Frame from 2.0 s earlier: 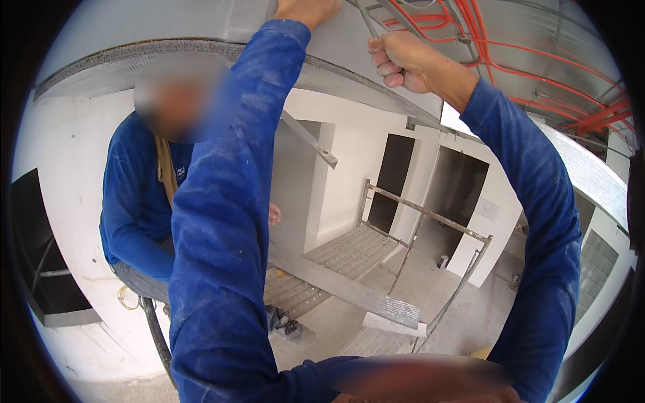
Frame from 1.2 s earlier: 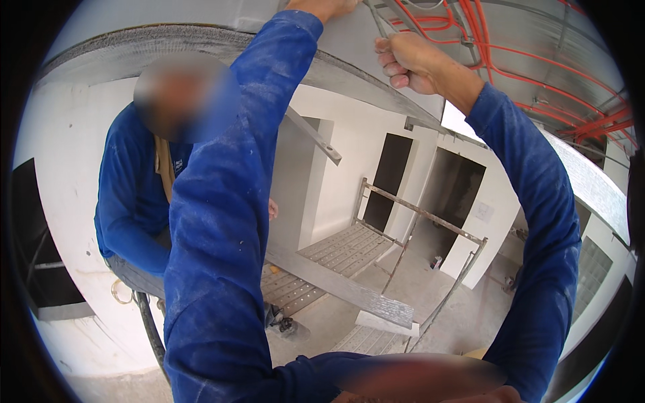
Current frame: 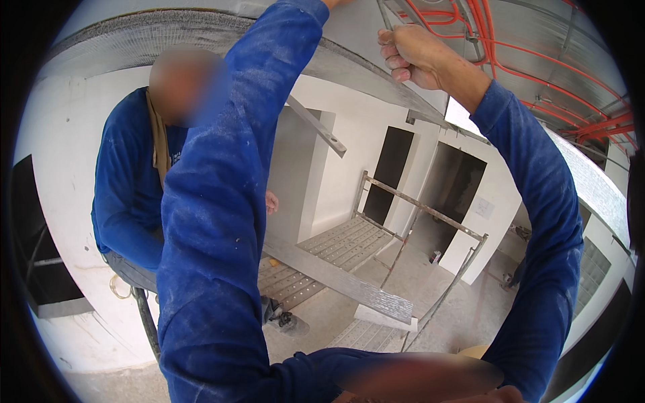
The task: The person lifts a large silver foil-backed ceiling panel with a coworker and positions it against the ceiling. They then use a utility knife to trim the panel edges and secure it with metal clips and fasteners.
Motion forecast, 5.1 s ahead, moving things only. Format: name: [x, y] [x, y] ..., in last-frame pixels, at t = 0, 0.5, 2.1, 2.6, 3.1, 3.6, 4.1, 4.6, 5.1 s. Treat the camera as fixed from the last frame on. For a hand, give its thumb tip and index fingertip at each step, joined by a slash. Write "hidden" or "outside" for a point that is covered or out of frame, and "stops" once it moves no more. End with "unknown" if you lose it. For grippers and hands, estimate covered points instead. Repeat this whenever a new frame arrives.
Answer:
silver foil-faced foam panel: [324, 273] [324, 273] [324, 273] [316, 278] [296, 265] [298, 252] [297, 245] [324, 253] [337, 263]
right hand: [383, 37]/[382, 42] [379, 36]/[381, 45] [354, 218]/[360, 219] [343, 281]/[345, 276] [344, 282]/[344, 281] [359, 269]/[359, 266] [366, 255]/[364, 251] [376, 242]/[375, 240] [386, 248]/[385, 245]

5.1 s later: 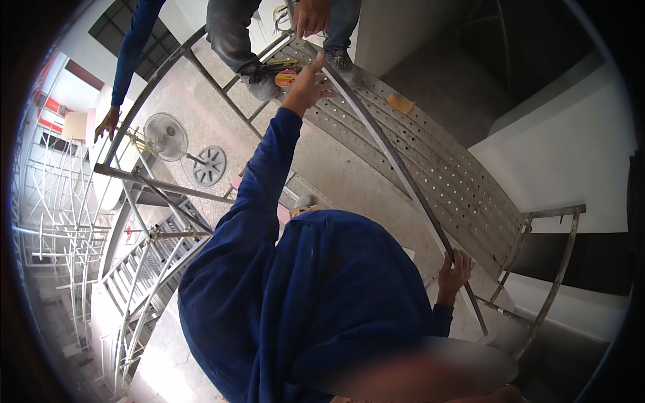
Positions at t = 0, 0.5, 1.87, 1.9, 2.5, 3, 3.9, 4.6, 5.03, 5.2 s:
silver foil-faced foam panel: [393, 161] [374, 189] [375, 144] [375, 144] [356, 138] [355, 124] [317, 108] [334, 89] [316, 93] [319, 94]
brown backing paper sheet: hidden [381, 190] [403, 120] [401, 120] [382, 147] [382, 147] [398, 203] [417, 211] [379, 202] [379, 195]
left hand: [321, 56]/[322, 65] [320, 100]/[322, 104] [389, 168]/[382, 146] [388, 168]/[382, 146] [362, 139]/[358, 142] [340, 116]/[335, 121] [206, 11]/outside outside outside outside
right hand: [449, 253]/[455, 250] [426, 269]/[430, 265] [392, 133]/[392, 138] [393, 134]/[392, 140] [381, 140]/[375, 144] [392, 147]/[385, 158] [440, 262]/[436, 266] [441, 197]/[453, 187] [378, 166]/[378, 163] [382, 161]/[382, 162]

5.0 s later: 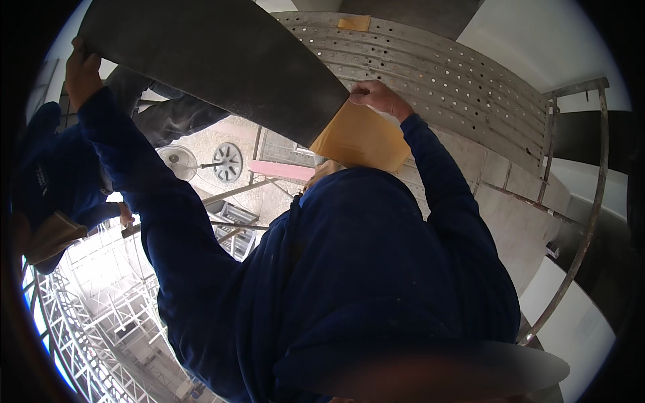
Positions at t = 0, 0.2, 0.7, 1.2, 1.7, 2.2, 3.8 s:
silver foil-faced foam panel: [252, 65] [254, 65] [284, 45] [273, 48] [293, 67] [307, 57] [242, 32]
brown backing paper sheet: [363, 139] [358, 133] [362, 109] [356, 103] [395, 116] [426, 120] [434, 181]
left hand: [91, 56]/[91, 41] [99, 51]/[97, 39] [228, 48]/[243, 38] [208, 51]/[217, 48] [172, 54]/[183, 56] [168, 57]/[155, 49] [121, 69]/[126, 62]
right hand: [352, 100]/[353, 96] [352, 93]/[355, 94] [357, 42]/[358, 48] [368, 65]/[374, 68] [454, 120]/[457, 122] [491, 150]/[494, 153] [435, 101]/[446, 78]

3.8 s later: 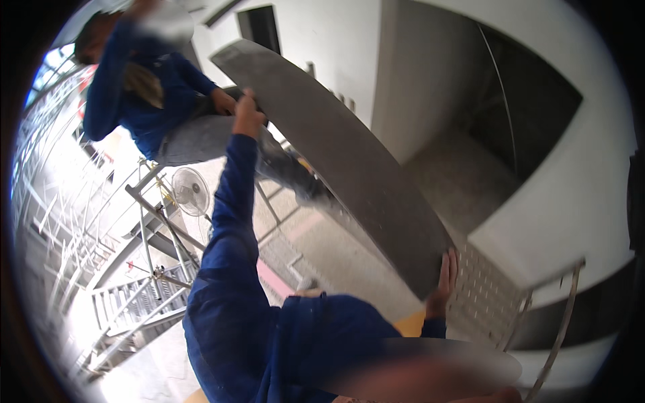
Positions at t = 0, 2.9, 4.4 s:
silver foil-faced foam panel: [348, 156] outside outside
left hand: [253, 92]/[257, 91] [194, 22]/[193, 29] [189, 0]/[183, 4]

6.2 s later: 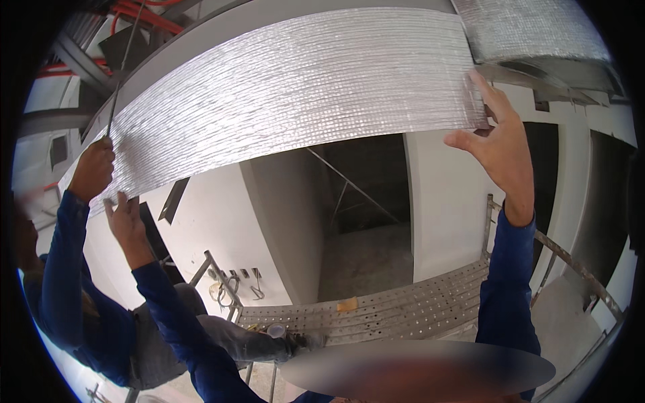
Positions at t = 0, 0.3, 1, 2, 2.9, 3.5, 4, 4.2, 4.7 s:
silver foil-faced foam panel: [287, 86] [262, 90] [249, 101] [235, 79] [230, 64] [286, 46] [241, 68] stops
left hand: [124, 195]/[108, 196] [126, 191]/[113, 197] [128, 195]/[112, 200] [124, 189]/[110, 194] [121, 170]/[110, 162] [117, 172]/[106, 168] [117, 170]/[104, 167] [117, 172]/[103, 164] [120, 171]/[107, 161]
right hand: [452, 132]/[471, 72] [458, 121]/[475, 74] [486, 120]/[504, 79] [485, 79]/[497, 44] [465, 57]/[481, 32] [476, 40]/[478, 26] [487, 51]/[490, 36] [502, 62]/[502, 48] [512, 61]/[514, 48]

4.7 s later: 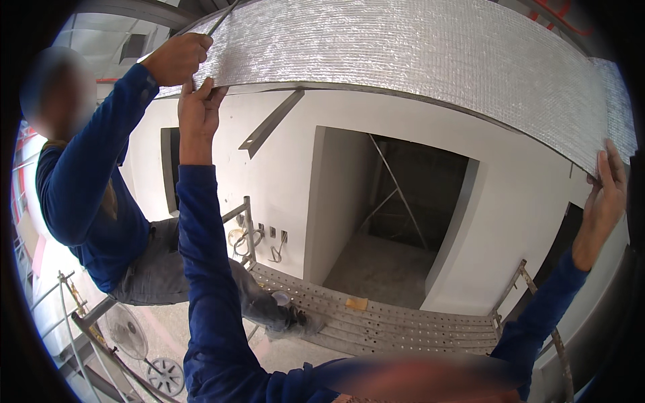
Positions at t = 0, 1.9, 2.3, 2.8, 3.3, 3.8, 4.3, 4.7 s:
silver foil-faced foam panel: [408, 42] [418, 20] [425, 21] [429, 24] [441, 26] [493, 57] [473, 43] [507, 63]
left hand: [210, 80]/[197, 66] [206, 59]/[197, 51] [203, 63]/[197, 56] [212, 64]/[204, 62] [430, 33]/[428, 11] [550, 29]/[536, 15] stops

